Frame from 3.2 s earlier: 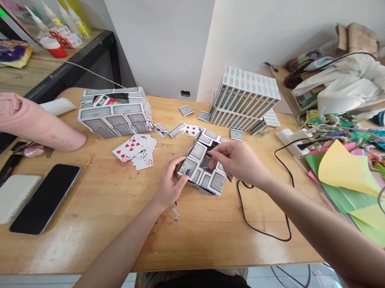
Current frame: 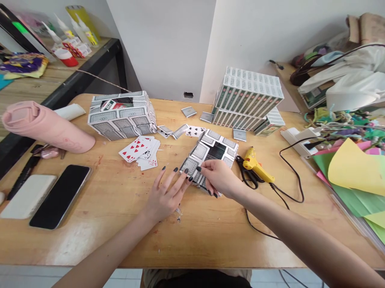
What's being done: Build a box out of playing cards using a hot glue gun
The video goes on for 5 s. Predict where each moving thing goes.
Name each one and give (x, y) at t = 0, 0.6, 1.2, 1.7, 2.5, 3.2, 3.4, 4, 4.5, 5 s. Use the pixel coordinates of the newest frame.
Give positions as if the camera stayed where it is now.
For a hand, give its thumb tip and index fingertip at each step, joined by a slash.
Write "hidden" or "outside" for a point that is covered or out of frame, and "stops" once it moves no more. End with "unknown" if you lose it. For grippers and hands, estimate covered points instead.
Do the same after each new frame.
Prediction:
flat box made of playing cards: (210, 161) (211, 161) (212, 162) (212, 162) (212, 162) (213, 161) (212, 160) (207, 158) (199, 177) (201, 168)
left hand: (182, 189)/(192, 183) (166, 182)/(170, 174) (158, 177)/(160, 185) (176, 186)/(178, 185) (195, 201)/(200, 189) (194, 186)/(196, 167) (193, 187)/(186, 166) (160, 176)/(161, 173) (161, 166)/(163, 154) (180, 154)/(185, 142)
right hand: (200, 172)/(200, 176) (202, 173)/(201, 176) (239, 168)/(234, 164) (219, 186)/(212, 183) (209, 193)/(205, 201) (227, 174)/(220, 169) (222, 187)/(230, 170) (225, 181)/(230, 163) (230, 182)/(224, 165) (233, 162)/(227, 157)

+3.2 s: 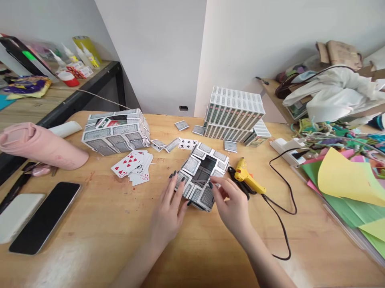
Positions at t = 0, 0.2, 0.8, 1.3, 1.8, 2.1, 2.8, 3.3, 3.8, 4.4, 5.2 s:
flat box made of playing cards: (203, 175) (202, 174) (198, 172) (190, 191) (191, 183) (190, 182) (188, 187) stops
yellow hot glue gun: (247, 176) (247, 176) (247, 176) (247, 176) (247, 176) (247, 176) (247, 176) (247, 176) (247, 176) (247, 176) (266, 164)
face card piece: (173, 145) (173, 145) (173, 145) (173, 145) (173, 145) (173, 145) (173, 145) (179, 142) (176, 143) (192, 154) (168, 137)
left hand: (185, 201)/(185, 181) (184, 203)/(175, 181) (150, 192)/(152, 189) (152, 181)/(154, 169) (171, 169)/(176, 157) (169, 179)/(170, 164) (155, 181)/(162, 179) (178, 148)/(180, 142) (177, 141)/(184, 139) (193, 148)/(191, 154) (167, 138)/(167, 140)
right hand: (215, 188)/(209, 182) (212, 201)/(219, 183) (215, 195)/(220, 176) (220, 195)/(214, 178) (221, 175)/(216, 170) (210, 186)/(210, 169) (214, 197)/(208, 180) (214, 197)/(208, 180) (220, 191)/(216, 175) (198, 148)/(196, 149) (265, 171)/(256, 169)

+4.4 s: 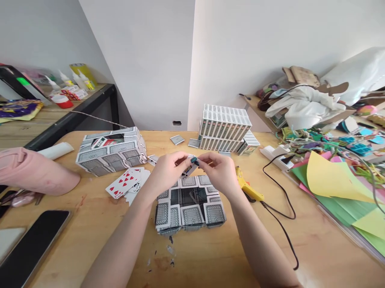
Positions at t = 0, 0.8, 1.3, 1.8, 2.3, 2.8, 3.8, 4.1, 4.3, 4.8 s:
yellow hot glue gun: (247, 187) (261, 171) (254, 175) stops
black-handled scissors: (232, 183) (232, 183) (232, 183) (230, 182) (225, 178) (212, 155) (194, 175) (195, 176) (195, 177) (192, 178)
face card piece: (191, 166) (168, 152) (180, 152) (178, 146) (184, 151) (197, 152) (168, 143) (173, 145) stops
left hand: (192, 161)/(191, 167) (167, 153)/(167, 155) (167, 157)/(170, 156) (165, 154)/(167, 153) (175, 158)/(173, 168) (188, 158)/(188, 161) (172, 157)/(173, 169) (176, 160)/(177, 171) stops
right hand: (198, 161)/(196, 162) (260, 178)/(252, 177) (259, 183)/(258, 184) unknown

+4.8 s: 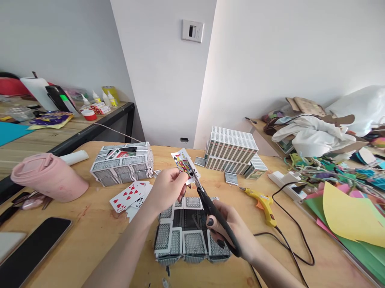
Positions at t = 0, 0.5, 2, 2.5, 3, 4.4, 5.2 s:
black-handled scissors: (205, 198) (204, 200) (204, 181) (205, 195) (198, 201) (201, 190) (199, 189)
face card piece: (183, 163) (185, 164) (186, 161) (172, 152) (181, 155) (190, 156) (187, 165)
left hand: (186, 177)/(184, 189) (185, 172)/(181, 187) (187, 170)/(178, 185) (176, 162)/(176, 178) (184, 166)/(182, 186) (193, 171)/(186, 185) (187, 169)/(179, 184)
right hand: (207, 218)/(213, 218) (204, 218)/(211, 222) (201, 189)/(207, 201) (210, 212)/(207, 223) (204, 220)/(200, 229) (206, 209)/(204, 221) (200, 206)/(199, 217)

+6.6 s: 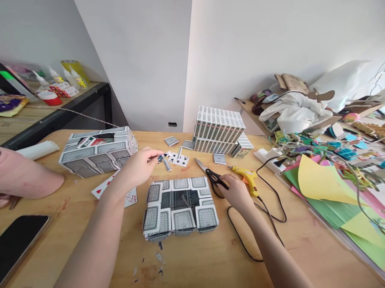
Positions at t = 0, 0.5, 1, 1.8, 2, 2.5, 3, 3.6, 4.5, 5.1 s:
face card piece: (161, 158) (188, 199) hidden hidden hidden hidden hidden (197, 210) stops
left hand: (160, 159)/(166, 157) (178, 198)/(184, 206) (187, 203)/(197, 211) (189, 219)/(202, 209) (188, 221)/(201, 207) (191, 219)/(200, 204) (191, 218)/(202, 210) (190, 215)/(201, 208) (199, 211)/(200, 208) (197, 213)/(199, 208)
right hand: (219, 184)/(218, 181) (204, 217)/(202, 205) (203, 227)/(202, 217) (204, 228)/(204, 215) (205, 226)/(210, 205) (208, 225)/(217, 201) (208, 225)/(203, 211) (204, 225)/(200, 213) (204, 225)/(199, 215) (243, 184)/(256, 182)

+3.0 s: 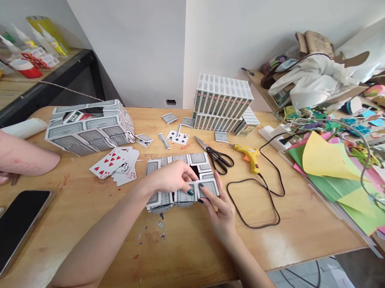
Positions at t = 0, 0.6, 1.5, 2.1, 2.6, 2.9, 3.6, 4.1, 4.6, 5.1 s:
flat box made of playing cards: (181, 182) (181, 182) (181, 182) (181, 182) (181, 182) (181, 182) (181, 182) (181, 182) (182, 201) (184, 207)
face card piece: hidden (195, 186) (196, 186) (196, 183) (184, 177) (158, 142) hidden hidden (151, 160) (151, 160)
narrow gray-backed card strip: (164, 142) (164, 142) (164, 142) (164, 142) (164, 142) (164, 142) (170, 146) (174, 150) (172, 160) (170, 175)
left hand: (189, 193)/(200, 186) (188, 190)/(199, 184) (197, 186)/(198, 183) (195, 188)/(197, 184) (180, 177)/(188, 174) (153, 145)/(158, 145) (164, 146)/(169, 147) (174, 151)/(176, 150) (150, 178)/(154, 174) (174, 186)/(186, 187)
right hand: (206, 199)/(200, 187) (202, 198)/(197, 188) (201, 198)/(197, 190) (243, 162)/(256, 160) (250, 164)/(253, 163) (248, 164)/(252, 162) stops

